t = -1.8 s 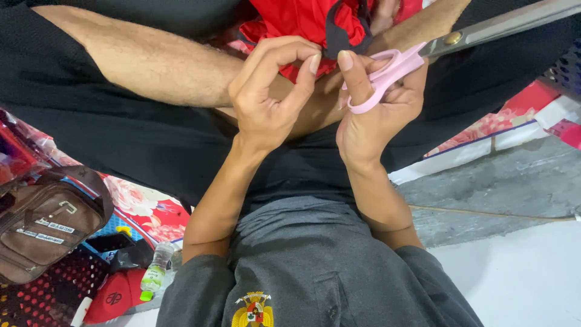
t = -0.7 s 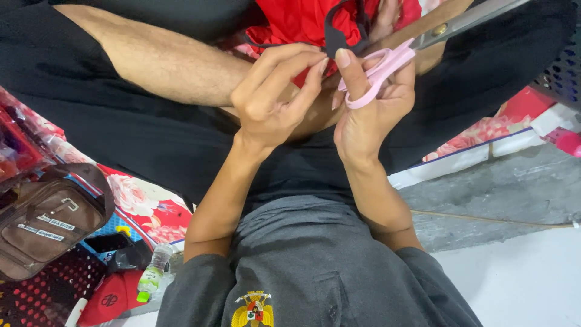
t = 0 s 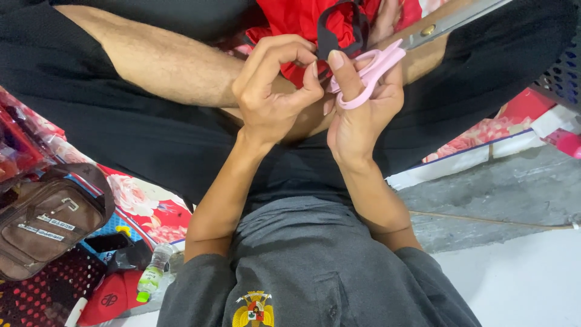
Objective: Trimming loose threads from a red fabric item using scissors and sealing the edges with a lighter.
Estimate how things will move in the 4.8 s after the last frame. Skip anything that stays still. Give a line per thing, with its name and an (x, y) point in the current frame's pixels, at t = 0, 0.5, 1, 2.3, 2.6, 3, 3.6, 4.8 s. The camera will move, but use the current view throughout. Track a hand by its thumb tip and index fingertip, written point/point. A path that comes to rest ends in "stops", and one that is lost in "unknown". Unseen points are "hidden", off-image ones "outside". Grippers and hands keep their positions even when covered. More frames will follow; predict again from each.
pink-handled scissors: (412, 41) (429, 73) (337, 136) (335, 128) (335, 129) (369, 124) (425, 75) (447, 40)
left hand: (316, 69)/(309, 57) (315, 70)/(314, 57) (322, 74)/(319, 59) (317, 68)/(316, 55) (318, 69)/(316, 56) (269, 63)/(277, 61) (58, 194)/(16, 204) (329, 58)/(327, 47)
right hand: (338, 61)/(358, 64) (366, 92)/(387, 86) (325, 185)/(338, 168) (321, 171)/(336, 161) (320, 171)/(338, 161) (344, 163)/(359, 152) (375, 100)/(392, 99) (366, 64)/(414, 67)

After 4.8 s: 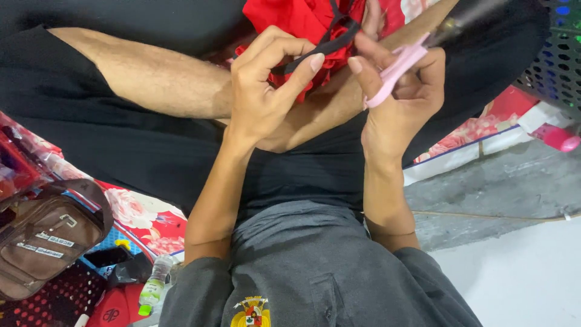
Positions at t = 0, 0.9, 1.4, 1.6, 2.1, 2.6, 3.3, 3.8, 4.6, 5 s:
pink-handled scissors: (430, 41) (416, 25) (429, 31) (483, 45) (473, 129) (458, 130) hidden hidden hidden hidden
red fabric item with black trim: (304, 32) (301, 31) (298, 34) (299, 34) (299, 37) (303, 57) (299, 49) (309, 42) (305, 48) (309, 52)
left hand: (318, 62)/(315, 51) (320, 71)/(311, 59) (318, 73)/(309, 61) (319, 72)/(308, 61) (317, 65)/(310, 56) (276, 77)/(264, 61) (275, 63)/(257, 48) (311, 83)/(311, 63) (306, 76)/(301, 62) (300, 73)/(292, 60)
right hand: (354, 66)/(401, 68) (341, 63)/(387, 53) (356, 65)/(401, 64) (425, 83)/(457, 75) (466, 133)/(472, 142) (456, 143)/(457, 141) (416, 112)/(442, 102) (459, 105)/(462, 102) (538, 114)/(562, 111) (477, 112)/(487, 123)

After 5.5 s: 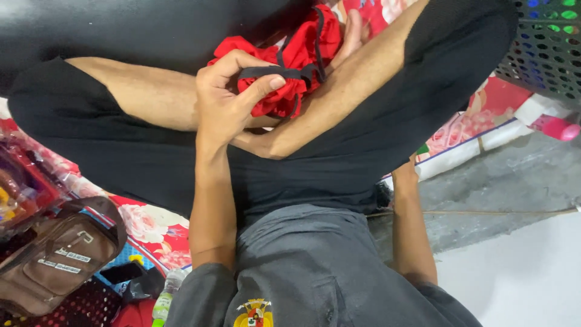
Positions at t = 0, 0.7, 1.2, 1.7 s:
red fabric item with black trim: (281, 62) (282, 66) (277, 62) (269, 67)
small lighter: hidden hidden (360, 85) (300, 91)
left hand: (279, 83)/(269, 75) (276, 91)/(267, 80) (286, 107)/(279, 88) (285, 108)/(282, 99)
right hand: (435, 121)/(444, 121) (437, 133)/(436, 126) (361, 89)/(345, 72) (301, 80)/(301, 93)

